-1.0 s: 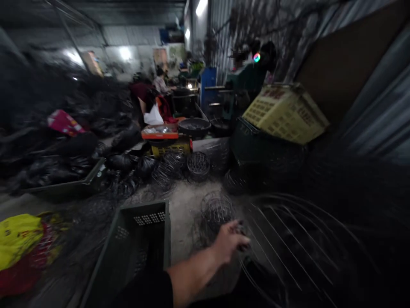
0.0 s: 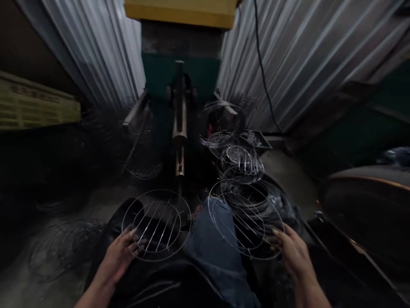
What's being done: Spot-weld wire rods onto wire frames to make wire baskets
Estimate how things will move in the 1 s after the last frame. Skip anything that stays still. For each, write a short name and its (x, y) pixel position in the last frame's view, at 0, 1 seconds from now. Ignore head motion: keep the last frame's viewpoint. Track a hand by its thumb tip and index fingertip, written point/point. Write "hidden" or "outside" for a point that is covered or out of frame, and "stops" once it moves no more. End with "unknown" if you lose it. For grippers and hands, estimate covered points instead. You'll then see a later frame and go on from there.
round wire grid with parallel rods: (157, 225) (178, 210)
round wire grid with parallel rods: (246, 218) (319, 291)
left hand: (136, 234)/(133, 230) (160, 216)/(159, 216)
right hand: (271, 230)/(273, 223) (327, 289)/(339, 297)

